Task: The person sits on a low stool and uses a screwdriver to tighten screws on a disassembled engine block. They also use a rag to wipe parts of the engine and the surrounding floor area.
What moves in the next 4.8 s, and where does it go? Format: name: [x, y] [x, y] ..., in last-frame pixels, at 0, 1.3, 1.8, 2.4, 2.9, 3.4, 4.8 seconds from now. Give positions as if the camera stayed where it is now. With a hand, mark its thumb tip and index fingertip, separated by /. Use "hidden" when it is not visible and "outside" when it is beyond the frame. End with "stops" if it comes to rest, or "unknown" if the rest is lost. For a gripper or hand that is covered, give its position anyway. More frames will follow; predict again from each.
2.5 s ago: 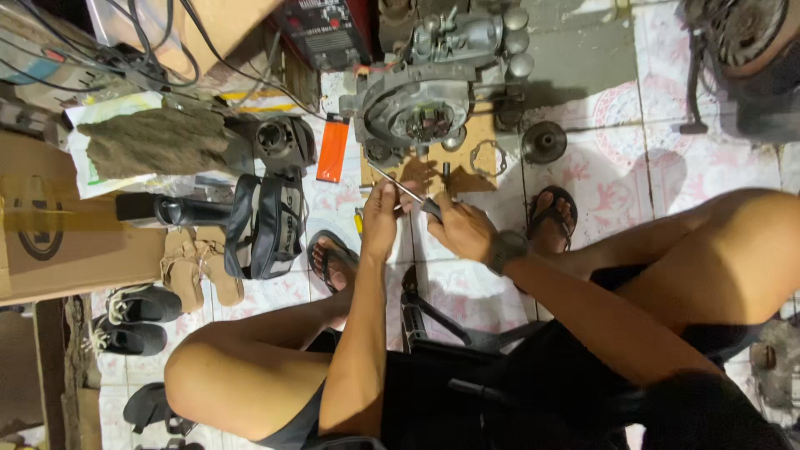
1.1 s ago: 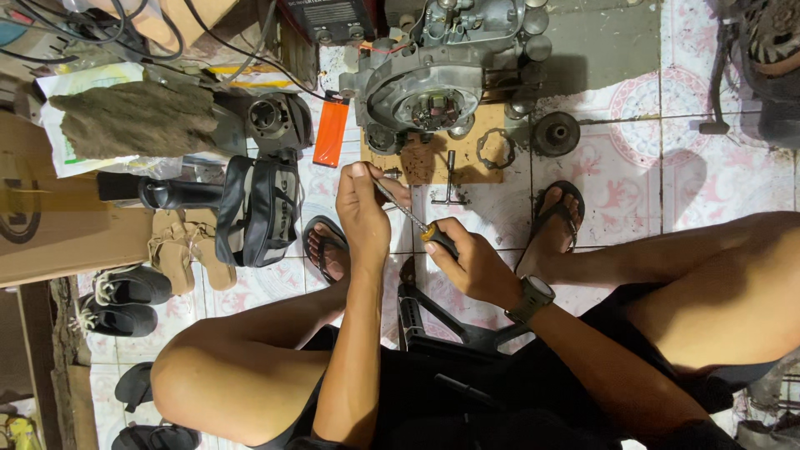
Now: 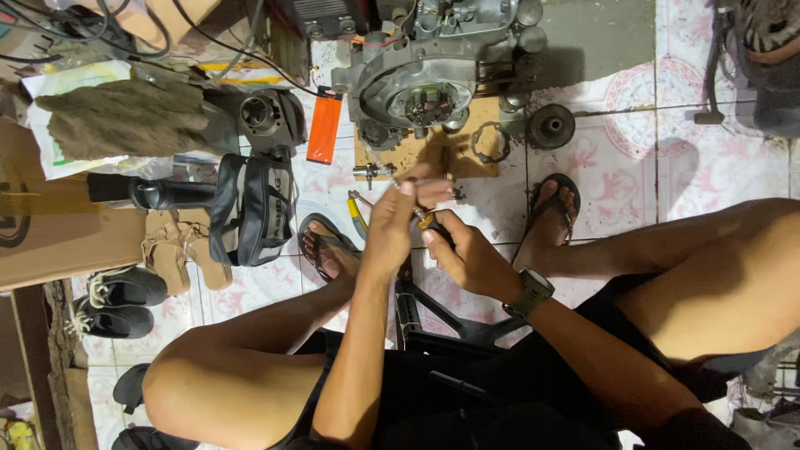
screwdriver with black and yellow handle: [422, 215] [425, 190] [457, 142] [547, 140] [726, 131] outside outside
dark olive rag: [125, 119] [126, 121] [209, 99] [550, 93] [659, 135] outside outside
round metal clutch gear: [550, 126] [550, 126] [550, 126] [550, 126] [550, 126] [550, 126] [583, 71]
left hand: [405, 182]/[425, 164] [117, 148]/[130, 157] [37, 52]/[34, 48] [588, 100]/[508, 3] [655, 146]/[585, 40] [625, 167]/[619, 155] [570, 94]/[570, 83]
right hand: [431, 234]/[427, 234] [438, 227]/[436, 223] [432, 192]/[433, 190] [488, 211]/[552, 158] [673, 180]/[687, 178] outside outside

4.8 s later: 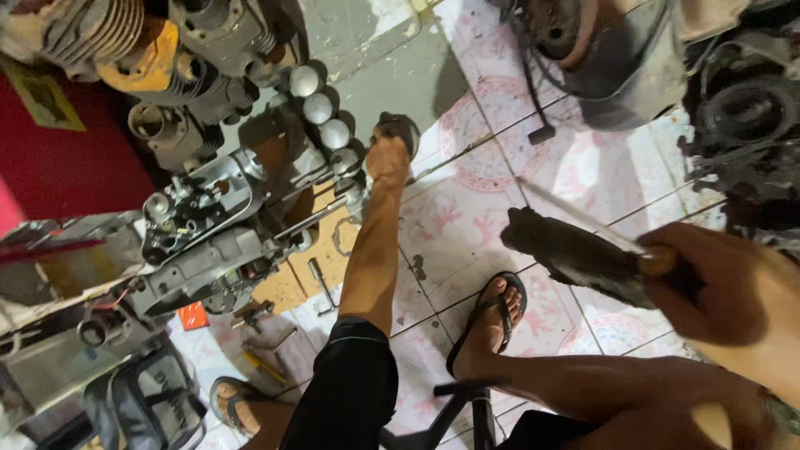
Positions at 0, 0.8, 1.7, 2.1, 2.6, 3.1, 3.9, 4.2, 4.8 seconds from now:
screwdriver with black and yellow handle: [615, 236] [465, 285] [485, 216] [467, 233] [461, 253] [446, 157] [462, 160] [464, 204] [281, 356]
dark olive rag: [578, 255] [487, 300] [423, 217] [419, 227] [427, 233] stops
left hand: [399, 156]/[394, 145] [466, 306]/[456, 282] [381, 293]/[382, 290] [393, 303]/[396, 305] [393, 277]/[377, 265] [373, 229]/[361, 229] [382, 249]/[379, 252] [383, 293]/[376, 300] [97, 407]/[64, 393]
right hand: [650, 273]/[638, 257] [513, 313]/[515, 299] [501, 252]/[509, 237] [477, 263]/[484, 259] [482, 261]/[495, 256] [452, 186]/[457, 171] [462, 190]/[470, 181] [447, 224]/[452, 226] [290, 373]/[286, 351]

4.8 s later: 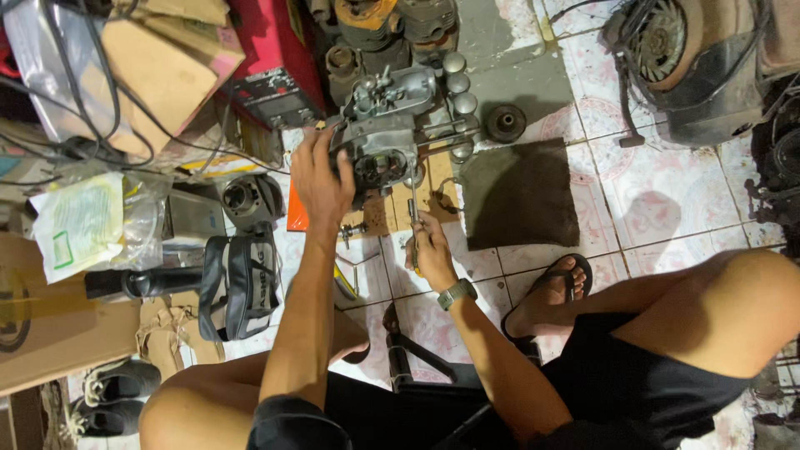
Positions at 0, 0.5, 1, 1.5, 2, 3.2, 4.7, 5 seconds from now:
left hand: [341, 150]/[332, 129] [356, 146]/[368, 114] [352, 145]/[365, 115] [365, 142]/[367, 117] [388, 141]/[363, 118] [386, 134]/[362, 118] [394, 130]/[360, 120] [393, 130]/[361, 120]
right hand: [419, 226]/[415, 216] [411, 213]/[405, 202] [407, 213]/[403, 201] [409, 209]/[398, 212] [407, 211]/[392, 216] [407, 214]/[393, 213] [408, 206]/[398, 198] [408, 210]/[403, 198]

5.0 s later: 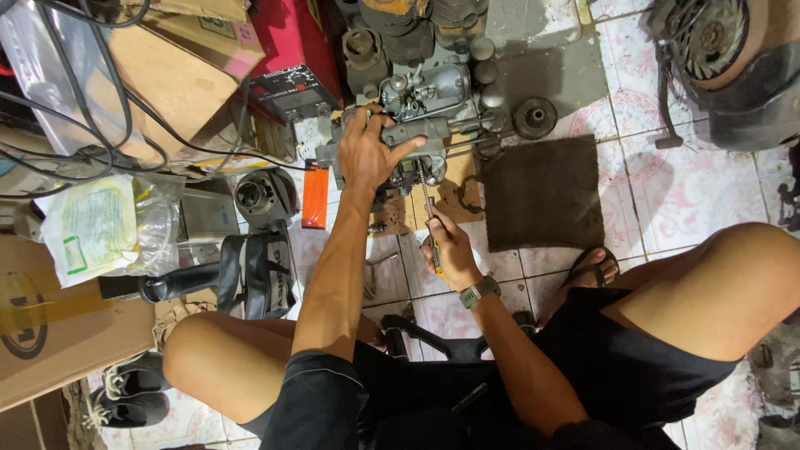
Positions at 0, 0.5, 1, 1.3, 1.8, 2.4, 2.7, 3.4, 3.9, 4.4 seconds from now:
left hand: [423, 140]/[387, 128] [423, 141]/[385, 129] [423, 142]/[386, 130] [418, 143]/[391, 127] [412, 178]/[405, 193] [431, 185]/[430, 188] stops
right hand: [434, 221]/[428, 207] [433, 218]/[431, 216] [429, 233]/[427, 238] [432, 229]/[421, 237] [427, 226]/[427, 230] [439, 224]/[436, 228] [428, 227]/[430, 225] [433, 225]/[423, 233] [426, 226]/[423, 229] [423, 228]/[427, 222]

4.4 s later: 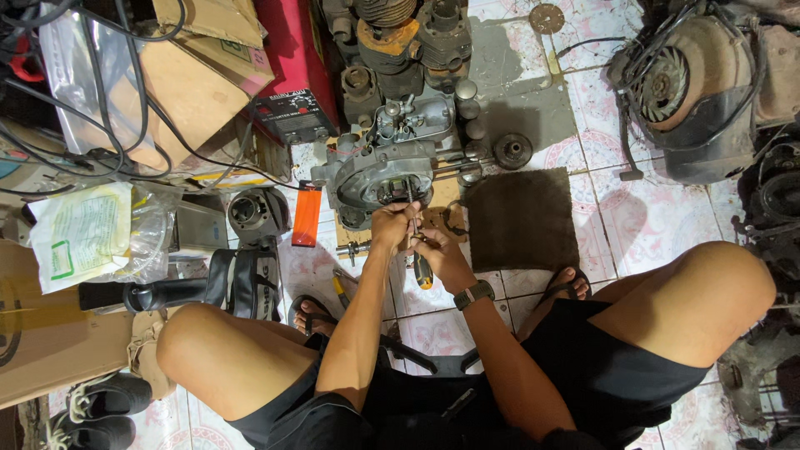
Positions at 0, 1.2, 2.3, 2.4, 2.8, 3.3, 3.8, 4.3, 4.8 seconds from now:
screwdriver with black and yellow handle: [418, 234] [421, 233] [419, 235] [419, 236] [419, 236] [422, 237] [423, 249] stops
left hand: [419, 204]/[415, 208] [421, 200]/[419, 204] [419, 200]/[413, 203] [419, 198]/[417, 203] [417, 201]/[410, 204] [417, 194]/[404, 191] [415, 187]/[403, 187] stops

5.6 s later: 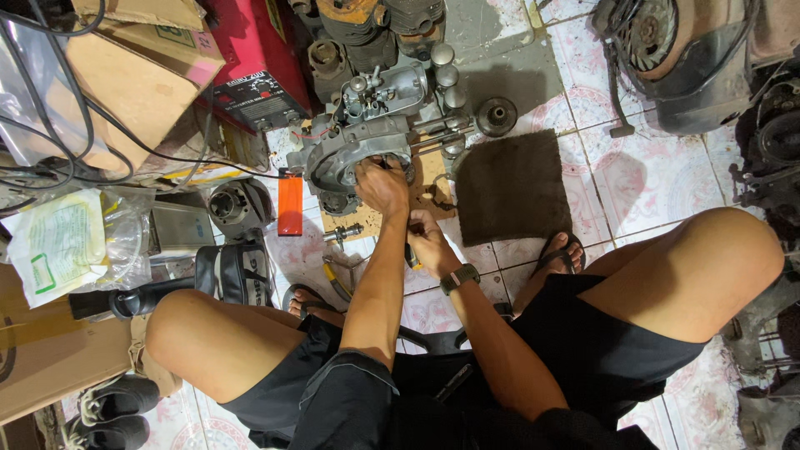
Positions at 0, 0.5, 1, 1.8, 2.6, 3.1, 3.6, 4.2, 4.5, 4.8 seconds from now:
screwdriver with black and yellow handle: [410, 233] [407, 237] [409, 238] [407, 239] [412, 240] [409, 239] [411, 240] [416, 245] [428, 245] [444, 241]
small metal screw: hidden hidden hidden hidden hidden hidden hidden [398, 175] [419, 180] [449, 178]
left hand: [388, 164]/[377, 167] [388, 165]/[380, 166] [387, 164]/[379, 167] [388, 165]/[381, 168] [388, 163]/[379, 166] [387, 164]/[379, 167] [387, 165]/[379, 167] [399, 173]/[393, 174] [422, 179]/[417, 180] [451, 174]/[445, 178]
right hand: [400, 226]/[403, 217] [394, 224]/[392, 218] [402, 224]/[400, 216] [402, 229]/[397, 223] [400, 225]/[397, 215] [397, 226]/[396, 213] [395, 228]/[397, 215] [409, 249]/[405, 227] [425, 252]/[422, 230] [435, 243]/[439, 227]

